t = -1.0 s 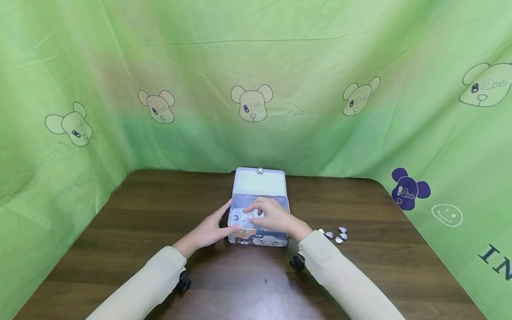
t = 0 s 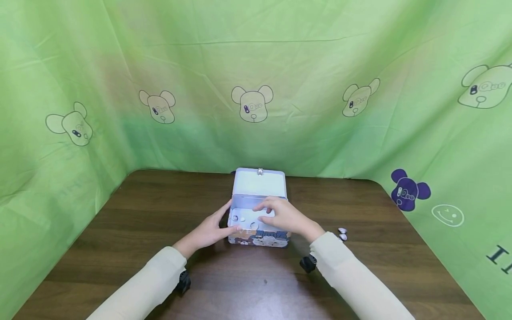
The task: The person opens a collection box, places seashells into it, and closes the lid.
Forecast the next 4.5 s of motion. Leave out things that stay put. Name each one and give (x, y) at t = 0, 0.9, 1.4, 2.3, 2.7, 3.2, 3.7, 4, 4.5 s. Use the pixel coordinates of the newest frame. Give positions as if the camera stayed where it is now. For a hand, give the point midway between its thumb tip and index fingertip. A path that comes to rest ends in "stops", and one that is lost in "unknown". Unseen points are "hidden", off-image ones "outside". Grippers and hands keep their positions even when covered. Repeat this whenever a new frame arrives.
small white and purple seashell: (320, 233) (320, 233) (320, 233) (321, 233) (321, 233) (321, 229) (315, 218) (307, 214) (287, 210)
right hand: (270, 214) (305, 214) (323, 221) (331, 232) (331, 232) (332, 228) (326, 218) (317, 214) (298, 211)

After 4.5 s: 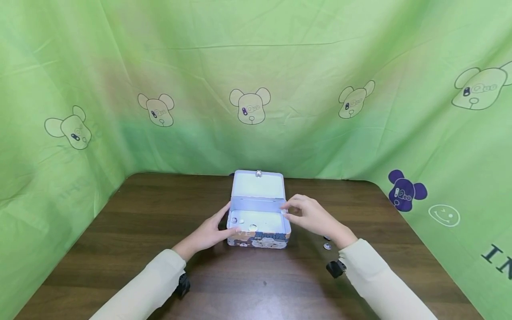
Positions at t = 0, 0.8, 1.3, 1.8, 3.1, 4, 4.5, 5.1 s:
small white and purple seashell: (285, 211) (262, 215) (263, 230) stops
right hand: (296, 212) (273, 216) (271, 217) (273, 216) (320, 219) (338, 235) (339, 236) (338, 229)

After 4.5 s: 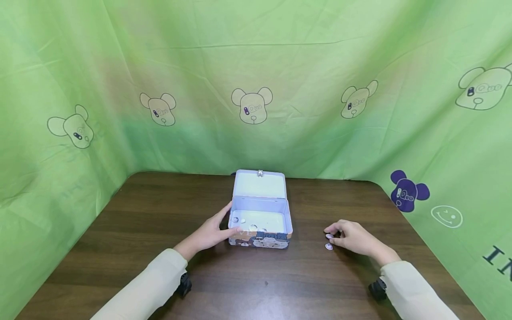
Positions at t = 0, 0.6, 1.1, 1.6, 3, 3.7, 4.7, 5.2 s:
small white and purple seashell: (329, 236) (329, 229) (322, 216) (305, 206) (257, 201) (252, 203) (247, 221) (247, 221)
right hand: (340, 237) (340, 230) (335, 217) (317, 207) (271, 201) (265, 204) (279, 205) (299, 206)

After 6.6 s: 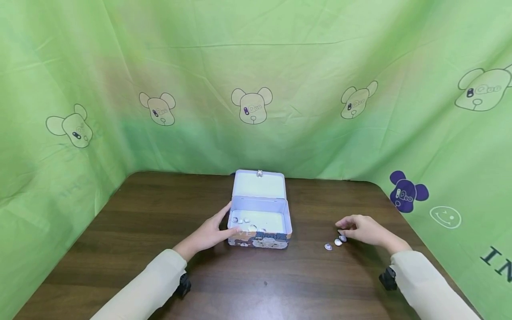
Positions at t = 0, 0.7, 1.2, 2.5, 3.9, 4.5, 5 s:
small white and purple seashell: (341, 231) (341, 231) (340, 227) (307, 208) (262, 201) (255, 201) (253, 211)
right hand: (351, 230) (352, 232) (352, 229) (319, 209) (275, 202) (267, 202) (270, 203)

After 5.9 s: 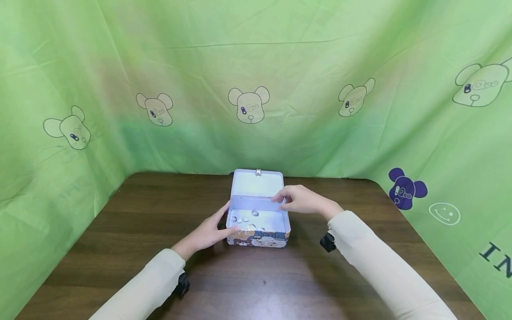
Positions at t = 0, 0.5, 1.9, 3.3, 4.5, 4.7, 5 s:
small white and purple seashell: (341, 236) (341, 236) (341, 235) (336, 223) (288, 207) (278, 205) (269, 202)
right hand: (290, 205) (308, 212) (353, 238) (348, 225) (301, 208) (291, 207) (283, 204)

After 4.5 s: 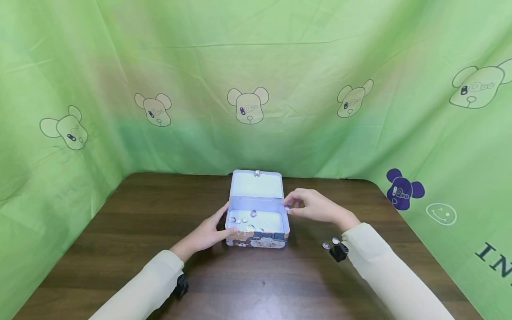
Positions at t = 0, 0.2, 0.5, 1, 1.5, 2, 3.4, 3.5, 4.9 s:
small white and purple seashell: (287, 208) (277, 205) (269, 203) (261, 201) (257, 200) (258, 220) stops
right hand: (300, 209) (290, 208) (282, 204) (275, 201) (271, 202) (272, 203) (305, 212) (308, 213) (345, 242)

